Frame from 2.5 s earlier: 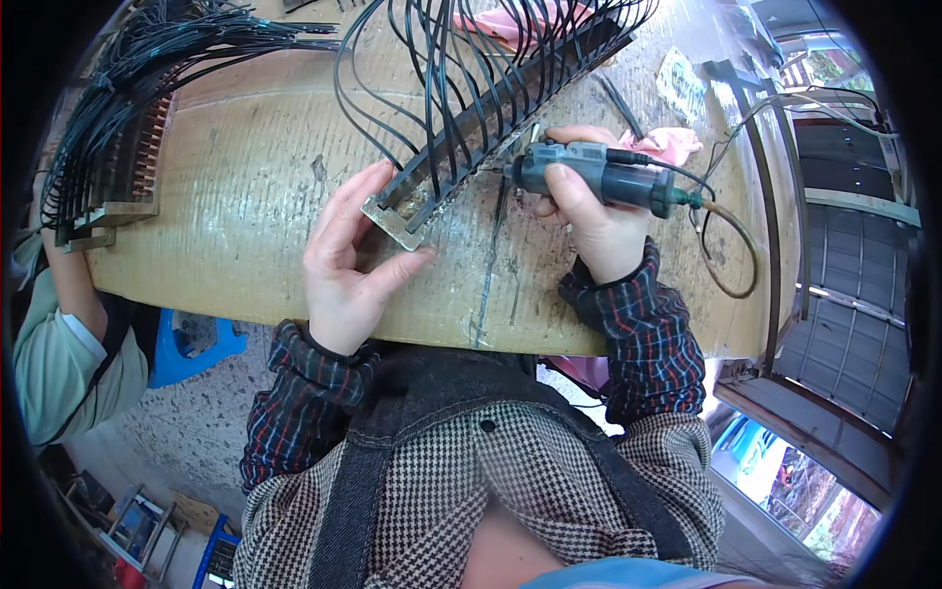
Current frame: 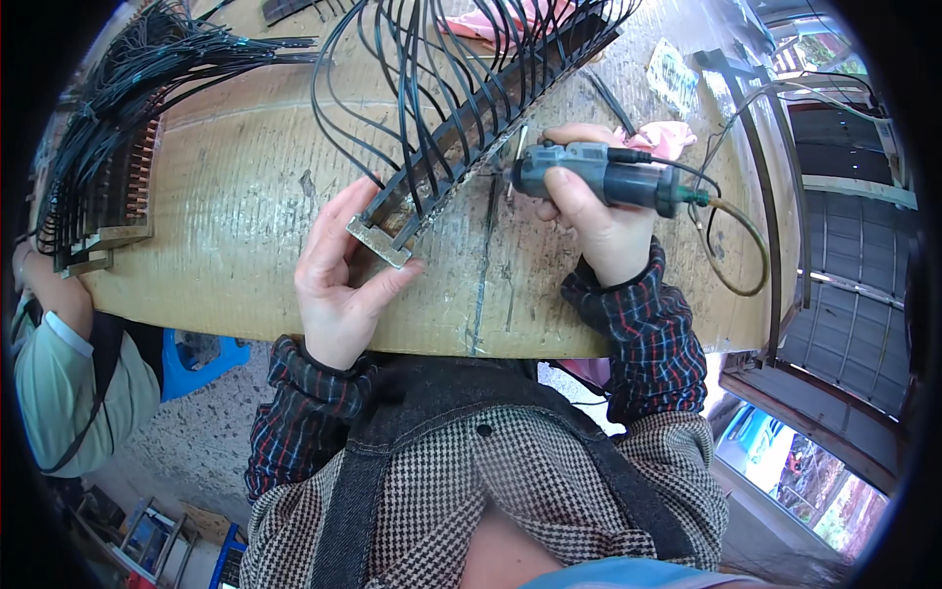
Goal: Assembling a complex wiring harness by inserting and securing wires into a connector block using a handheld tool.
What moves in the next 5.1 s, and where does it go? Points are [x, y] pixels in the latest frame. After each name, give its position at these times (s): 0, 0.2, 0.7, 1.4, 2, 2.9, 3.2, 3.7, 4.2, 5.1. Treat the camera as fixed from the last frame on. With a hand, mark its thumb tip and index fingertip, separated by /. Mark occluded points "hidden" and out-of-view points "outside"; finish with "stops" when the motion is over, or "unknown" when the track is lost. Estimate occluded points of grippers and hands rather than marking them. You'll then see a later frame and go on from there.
long metal connector block with black wires: [483, 124] [482, 124] hidden hidden [479, 123] [461, 145] [486, 132] [552, 138] [498, 106] [501, 109]
gray handheld dispensing tool with hose: [596, 177] [595, 168] [592, 168] [588, 168] [587, 168] [584, 189] [590, 173] [621, 150] [826, 53] hidden
right hand: [540, 177]/[550, 141] [546, 165]/[557, 129] [545, 163]/[549, 131] [534, 168]/[547, 136] [536, 171]/[545, 138] [525, 201]/[535, 155] [533, 181]/[533, 160] [594, 154]/[586, 127] [815, 35]/[796, 21] unknown

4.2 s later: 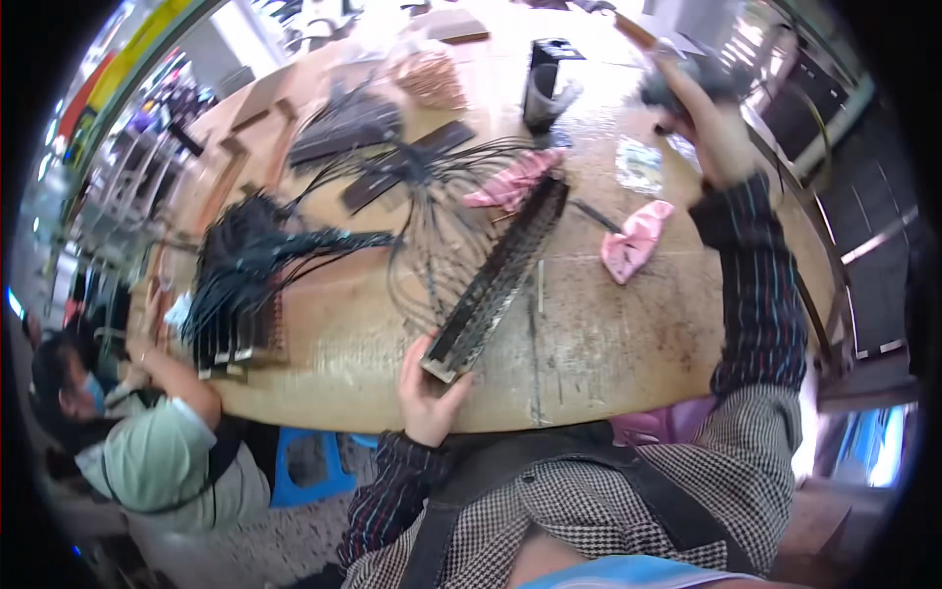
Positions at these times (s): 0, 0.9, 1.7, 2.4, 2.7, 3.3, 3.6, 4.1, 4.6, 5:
white cotton swab: [540, 284] [540, 284] [576, 280] [539, 285] [540, 285] [537, 316] [533, 315] [526, 333] [514, 350] [501, 358]
right hand: [673, 78]/[660, 74] [611, 10]/[596, 38] [574, 299]/[572, 279] [560, 293]/[558, 287] [562, 292]/[560, 286] [560, 322]/[558, 319] [552, 325]/[548, 321] [545, 342]/[542, 336] [534, 356]/[532, 351] [524, 365]/[519, 359]

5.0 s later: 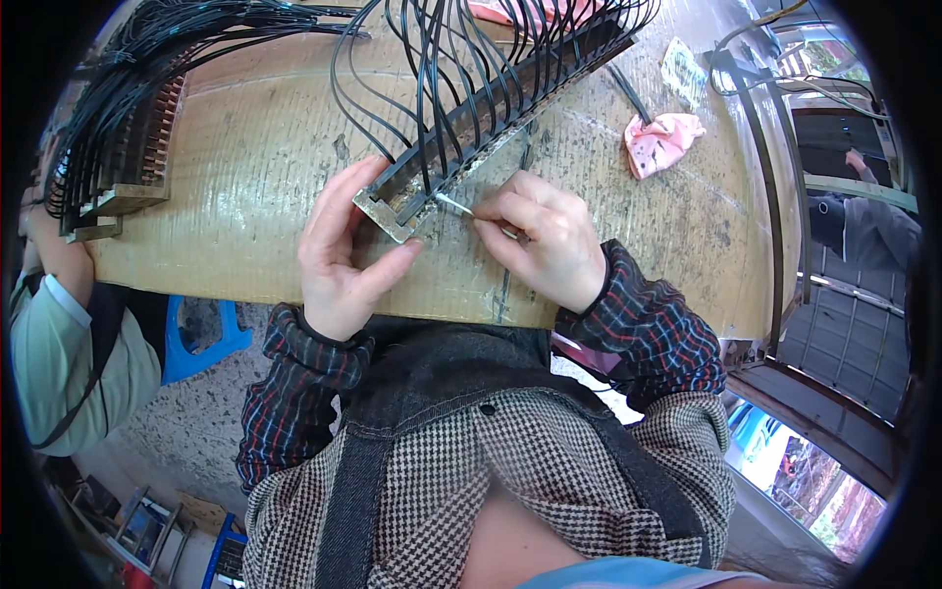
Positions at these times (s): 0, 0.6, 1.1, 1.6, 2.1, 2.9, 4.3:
long metal connector block with black wires: [489, 115] [490, 111] [482, 105] [551, 100] [823, 228] [781, 59] [805, 38]
white cotton swab: [458, 206] [450, 205] [578, 191] [670, 189] stops
left hand: [415, 248]/[379, 164] [409, 252]/[370, 167] [397, 248]/[358, 153] [456, 284]/[408, 145] [842, 271]/[847, 230] [791, 94]/[788, 76] [629, 92]/[631, 55]
right hand: [491, 222]/[488, 213] [482, 230]/[480, 219] [649, 186]/[653, 173] [697, 179]/[720, 157] [671, 163]/[678, 145] [672, 183]/[688, 160] [689, 190]/[695, 166]

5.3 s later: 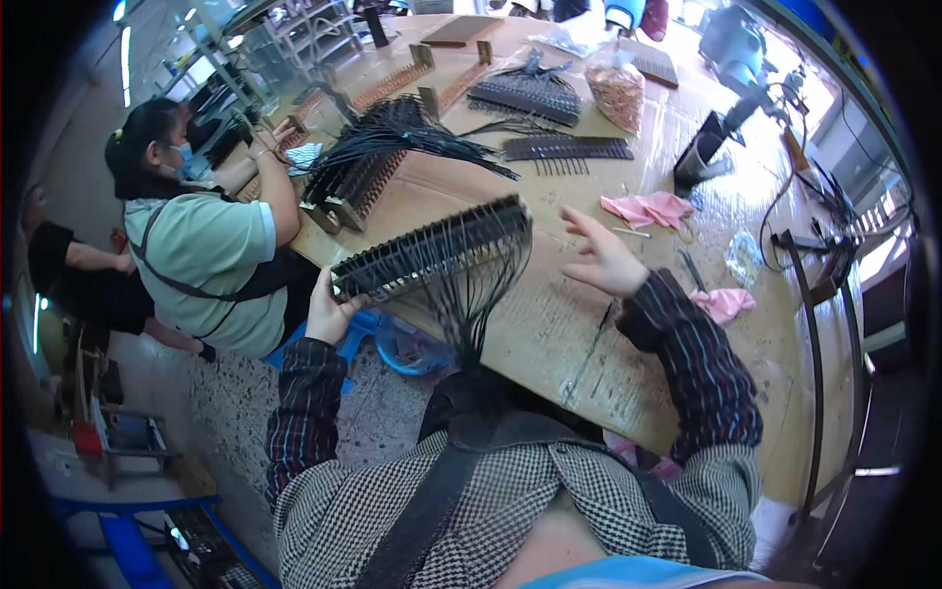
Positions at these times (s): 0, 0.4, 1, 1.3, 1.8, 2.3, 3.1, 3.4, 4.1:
long brass-edged connector block with tied black wires: [434, 247] [549, 280] [593, 284] [567, 280] [560, 305] [544, 317] stops
gray handheld dispensing tool with hose: [740, 112] [740, 112] [741, 162] [739, 190] [732, 242] [683, 272] stops
left hand: [365, 292]/[352, 265] [463, 227]/[477, 197] [559, 402]/[543, 331] [521, 381]/[494, 316] [478, 382]/[469, 311] [456, 399]/[447, 326] unknown
right hand: [565, 260]/[564, 215] [606, 377]/[626, 336] [715, 139]/[729, 127] [719, 98]/[732, 102] [711, 244]/[707, 227] [656, 269]/[660, 258] [654, 271]/[658, 258] stops

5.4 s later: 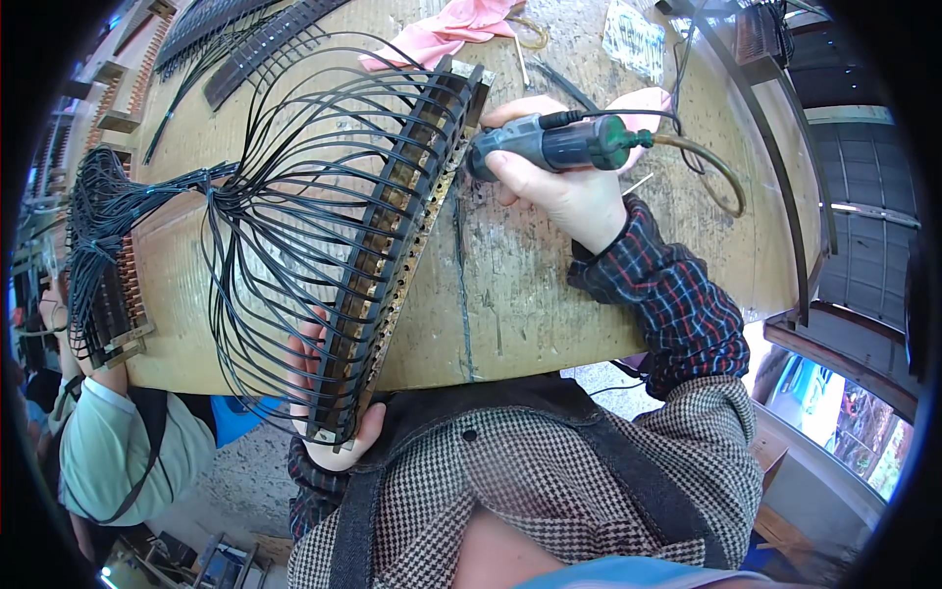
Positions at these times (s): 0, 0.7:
long brass-edged connector block with tied black wires: [389, 250] [413, 242]
gray handheld dispensing tool with hose: [551, 146] [580, 141]
left hand: [374, 414]/[308, 346] [402, 373]/[332, 298]
right hand: [493, 161]/[492, 121] [536, 148]/[534, 115]

